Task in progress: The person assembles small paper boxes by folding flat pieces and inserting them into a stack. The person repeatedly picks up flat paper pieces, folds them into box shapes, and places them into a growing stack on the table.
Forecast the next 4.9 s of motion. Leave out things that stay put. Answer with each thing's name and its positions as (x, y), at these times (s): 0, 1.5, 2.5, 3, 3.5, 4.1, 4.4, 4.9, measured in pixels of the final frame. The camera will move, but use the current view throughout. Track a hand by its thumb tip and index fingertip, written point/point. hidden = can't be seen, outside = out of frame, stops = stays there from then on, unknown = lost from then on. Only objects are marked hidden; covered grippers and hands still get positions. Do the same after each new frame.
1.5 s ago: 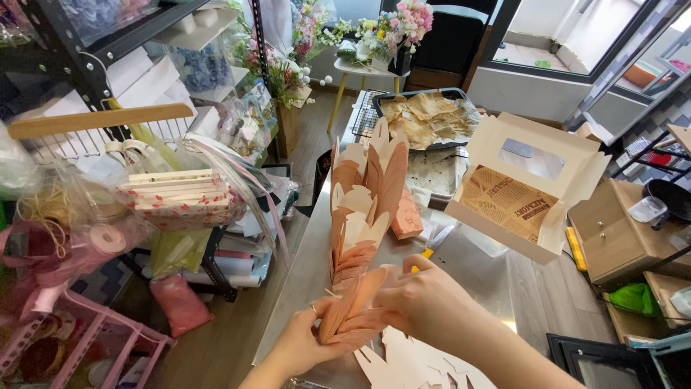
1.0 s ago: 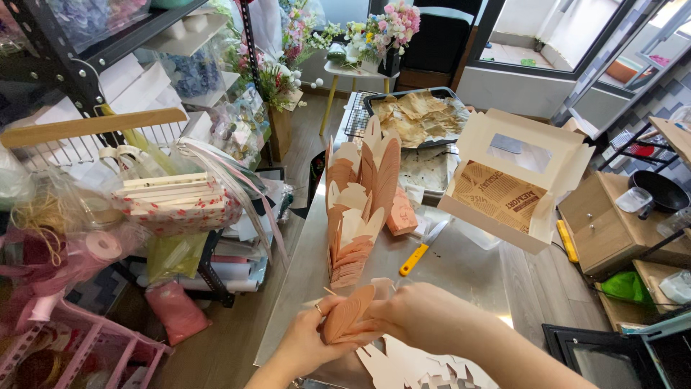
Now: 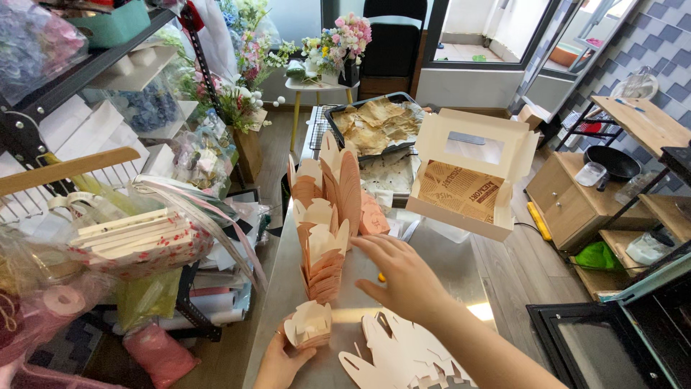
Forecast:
peach paper favor box: (308, 325) (318, 328) (318, 328) (318, 328) (320, 321) (319, 225) (313, 234) (312, 252)
left hand: (314, 352)/(300, 315) (327, 308)/(328, 284) (326, 304)/(327, 283) (310, 300)/(307, 279) (322, 348)/(314, 317) (301, 279)/(275, 217) (320, 295)/(309, 256) (322, 289)/(315, 267)
right hand: (359, 281)/(356, 241) (346, 281)/(352, 283) (341, 295)/(343, 296) (435, 318)/(434, 312) (380, 359)/(377, 322) (319, 241)/(336, 211) (316, 262)/(323, 233) (316, 274)/(319, 250)

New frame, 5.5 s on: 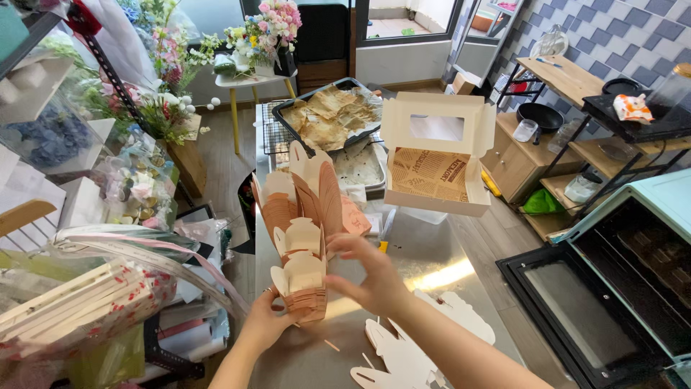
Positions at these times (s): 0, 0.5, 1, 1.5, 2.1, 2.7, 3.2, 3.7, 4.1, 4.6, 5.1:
peach paper favor box: (402, 357) (402, 357) (417, 344) (446, 335) (436, 302) (423, 291) (427, 296) (417, 296) (443, 304) (452, 313) (454, 319)
left hand: (306, 312)/(292, 284) (291, 323)/(271, 311) (374, 340)/(357, 314) (414, 317)/(418, 307) (412, 296)/(415, 291) (417, 304)/(419, 292) (413, 303)/(413, 299) (409, 306)/(415, 304) (445, 370)/(445, 330) (403, 286)/(410, 284) (414, 289)/(424, 289)
right hand: (330, 282)/(335, 249) (416, 345)/(425, 302) (434, 314)/(438, 298) (455, 335)/(454, 304) (453, 322)/(443, 315) (458, 292)/(455, 292) (456, 293)/(457, 289) (445, 302)/(449, 293) (451, 281)/(444, 269) (454, 311)/(458, 301) (443, 295)/(444, 287)

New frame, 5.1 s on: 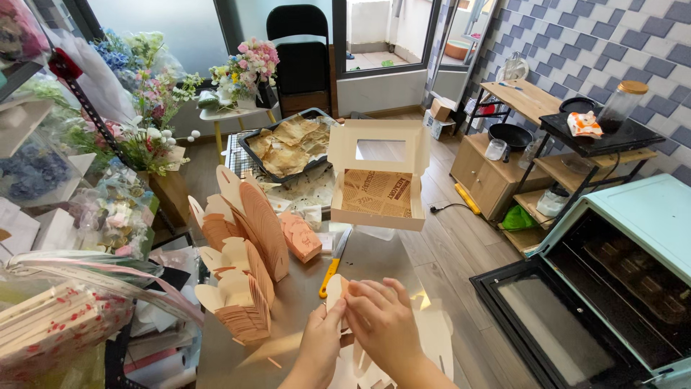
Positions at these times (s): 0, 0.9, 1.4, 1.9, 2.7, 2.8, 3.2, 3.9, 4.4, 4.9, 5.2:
peach paper favor box: (351, 324) (384, 312) (377, 335) (367, 316) (360, 317) (362, 318) (357, 313) (343, 347) (344, 331) (342, 321) (322, 330)
left hand: (340, 301)/(354, 301) (290, 298)/(333, 279) (369, 331)/(362, 321) (345, 285)/(350, 291) (345, 292)/(349, 297) (349, 292)/(352, 298) (339, 289)/(343, 287) (346, 316)/(339, 307) (334, 299)/(335, 304) (357, 328)/(335, 296) (336, 336)/(309, 304)
right hand: (351, 303)/(351, 295) (404, 302)/(398, 306) (396, 304)/(386, 301) (401, 313)/(395, 299) (388, 313)/(380, 297) (387, 312)/(377, 293) (394, 317)/(381, 283) (357, 325)/(380, 320) (356, 306)/(355, 292) (357, 305)/(344, 293) (329, 310)/(322, 302)

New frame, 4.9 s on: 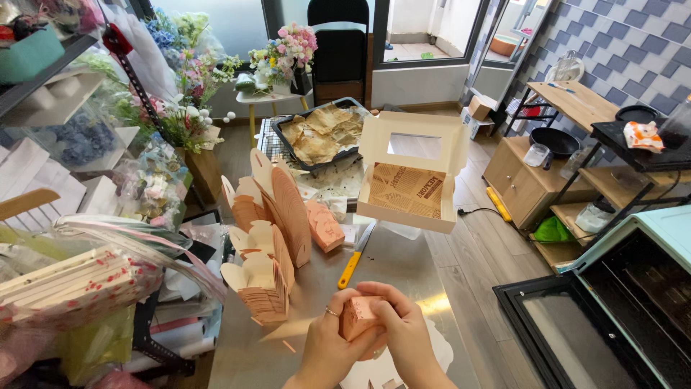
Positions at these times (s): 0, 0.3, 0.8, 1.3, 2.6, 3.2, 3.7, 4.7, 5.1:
peach paper favor box: (361, 319) (340, 325) (247, 260) (249, 267) (256, 278) stops
peach paper favor box: hidden hidden (348, 354) (348, 354) (378, 347) (378, 357) (372, 340) (375, 315) (369, 315)
left hand: (377, 328)/(356, 293) (355, 333)/(330, 298) (243, 302)/(207, 278) (272, 302)/(230, 264) (362, 348)/(338, 306) (369, 338)/(370, 340) (361, 316)/(366, 319) (358, 326)/(362, 324) (361, 318)/(366, 311)
right hand: (378, 305)/(366, 291) (350, 307)/(344, 298) (258, 274)/(254, 245) (248, 268)/(244, 248) (407, 329)/(406, 301) (400, 327)/(398, 294) (380, 308)/(378, 293) (387, 311)/(382, 292) (374, 329)/(371, 309)

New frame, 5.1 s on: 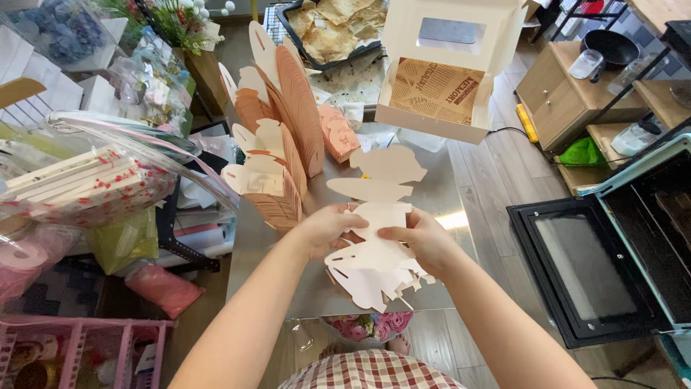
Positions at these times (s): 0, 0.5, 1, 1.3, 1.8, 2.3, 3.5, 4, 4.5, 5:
peach paper favor box: (378, 216) (365, 197) (381, 202) (359, 202) (372, 211) (370, 226) (378, 229) (401, 225) (389, 233) (387, 217)
left hand: (368, 222)/(374, 216) (372, 208)/(378, 197) (383, 233)/(388, 232) (388, 237)/(384, 214) (375, 233)/(384, 218) (372, 225)/(370, 224) (371, 220)/(375, 204) (338, 200)/(384, 189) (367, 202)/(382, 199) (337, 188)/(352, 179)
right hand: (382, 232)/(379, 214) (391, 209)/(386, 209) (391, 209)/(399, 191) (390, 211)/(394, 207) (401, 211)/(397, 197) (390, 216)/(400, 200) (389, 194)/(398, 169) (402, 191)/(401, 178) (382, 193)/(376, 180) (422, 225)/(422, 225)

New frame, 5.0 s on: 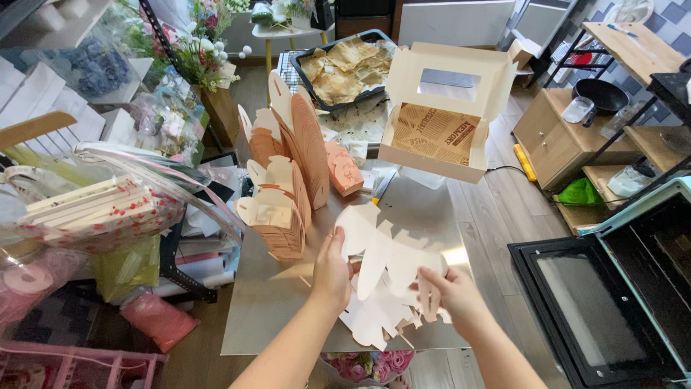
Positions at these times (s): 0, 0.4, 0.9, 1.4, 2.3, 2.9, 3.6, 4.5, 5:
peach paper favor box: (387, 255) (393, 305) (386, 281) (392, 286) (372, 306) (378, 296) (382, 297) (378, 272) (368, 260)
left hand: (339, 226)/(353, 218) (380, 309)/(384, 292) (374, 258)/(382, 257) (384, 264)/(389, 264) (387, 300)/(383, 288) (391, 283)/(373, 258) (387, 271)/(389, 278) (366, 241)/(374, 234) (360, 229)/(369, 216)
right hand: (421, 263)/(421, 263) (410, 286)/(404, 282) (419, 276)/(414, 263) (417, 284)/(407, 263) (391, 291)/(409, 282) (401, 285)/(408, 282) (412, 266)/(404, 273) (403, 282)/(404, 264) (401, 279)/(400, 264)

